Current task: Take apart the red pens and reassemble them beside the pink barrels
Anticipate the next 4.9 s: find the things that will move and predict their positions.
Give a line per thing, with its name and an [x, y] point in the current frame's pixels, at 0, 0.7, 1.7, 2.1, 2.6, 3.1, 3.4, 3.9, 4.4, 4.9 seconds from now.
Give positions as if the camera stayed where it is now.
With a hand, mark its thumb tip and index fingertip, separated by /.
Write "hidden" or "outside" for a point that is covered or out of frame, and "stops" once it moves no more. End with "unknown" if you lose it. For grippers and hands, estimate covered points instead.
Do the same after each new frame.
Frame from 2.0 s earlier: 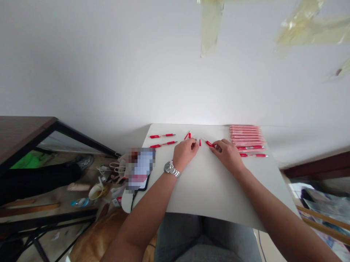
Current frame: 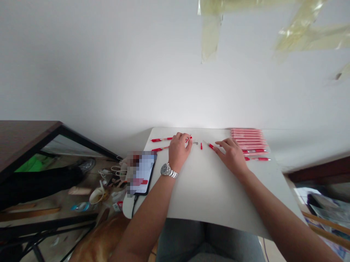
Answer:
left hand: [190, 140]/[190, 139] [195, 142]/[197, 140] [195, 142]/[197, 142] [195, 143]/[196, 143] [195, 143]/[196, 142] [195, 143]/[197, 142] [194, 141]/[195, 140] [197, 139]/[197, 136] [195, 137]/[194, 136] [199, 140]/[198, 139]

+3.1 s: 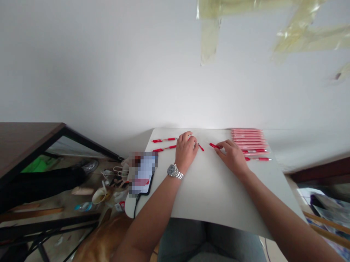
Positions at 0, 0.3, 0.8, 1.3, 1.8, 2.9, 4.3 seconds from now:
left hand: [196, 143]/[198, 143] [194, 141]/[196, 140] [197, 140]/[198, 137] [196, 138]/[194, 136] [200, 140]/[199, 139] [189, 135]/[190, 135] [185, 144]/[185, 143]

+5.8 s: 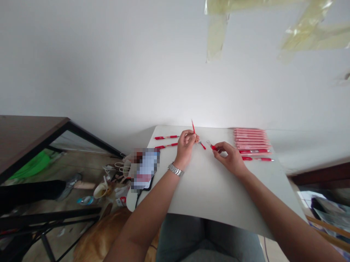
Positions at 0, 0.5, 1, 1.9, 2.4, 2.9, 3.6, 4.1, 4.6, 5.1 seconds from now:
red ink refill: [194, 129] [191, 131] [201, 136] [207, 142] [207, 142] [208, 144] [209, 139] [210, 137] stops
left hand: [196, 134]/[194, 134] [197, 134]/[195, 134] [205, 141]/[204, 140] [203, 138]/[203, 136] [202, 138]/[202, 138] [202, 138]/[203, 138] [194, 134]/[196, 134] [194, 138]/[194, 135] [192, 140]/[193, 136] [194, 140]/[195, 137]

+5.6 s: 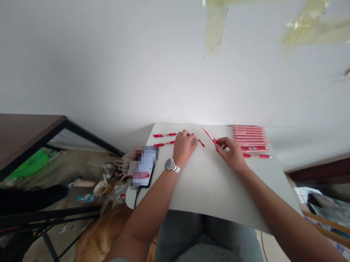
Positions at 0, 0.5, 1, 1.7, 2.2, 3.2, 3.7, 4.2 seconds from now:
small metal spring: [197, 140] [197, 140] [197, 140] [199, 151] [204, 158] [192, 143] [187, 136] [188, 136]
left hand: [196, 141]/[196, 140] [196, 141]/[196, 141] [196, 140]/[197, 139] [200, 136]/[200, 136] [209, 165]/[207, 160] [189, 134]/[190, 133] [187, 135]/[189, 134] [188, 136]/[189, 137]

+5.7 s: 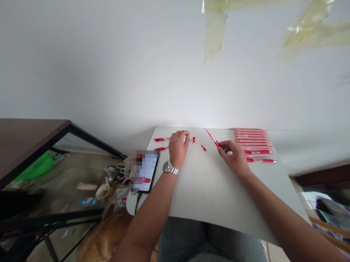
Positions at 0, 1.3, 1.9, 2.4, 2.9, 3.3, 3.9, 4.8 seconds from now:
clear and red pen barrel: [217, 143] [218, 143] [218, 143] [215, 146] [214, 147] [214, 146] [215, 146] [212, 150]
red ink refill: [212, 136] [213, 136] [213, 137] [209, 141] [208, 142] [199, 136] [207, 143] [208, 156]
small red pen plunger: [204, 148] [204, 148] [201, 143] [199, 139] hidden hidden hidden hidden
left hand: [189, 136]/[191, 135] [200, 143]/[203, 140] [206, 150]/[207, 151] [199, 139]/[202, 138] [203, 140]/[203, 139] [195, 134]/[194, 134] [203, 139]/[203, 140] [204, 140]/[204, 141]

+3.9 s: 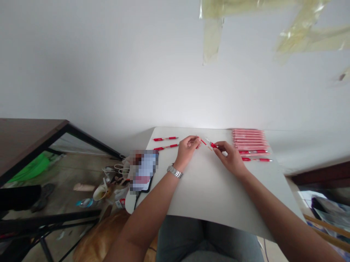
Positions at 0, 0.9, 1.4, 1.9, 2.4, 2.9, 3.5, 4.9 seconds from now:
red ink refill: [205, 143] [206, 155] stops
small red pen plunger: hidden hidden [193, 143] [195, 140] [199, 139] [201, 140] [205, 142] hidden
left hand: [202, 139]/[201, 140] [202, 140]/[202, 141] [194, 135]/[195, 135] [196, 136]/[196, 135] [197, 138]/[196, 137] [201, 140]/[202, 138] [203, 143]/[205, 139] [187, 139]/[188, 138]

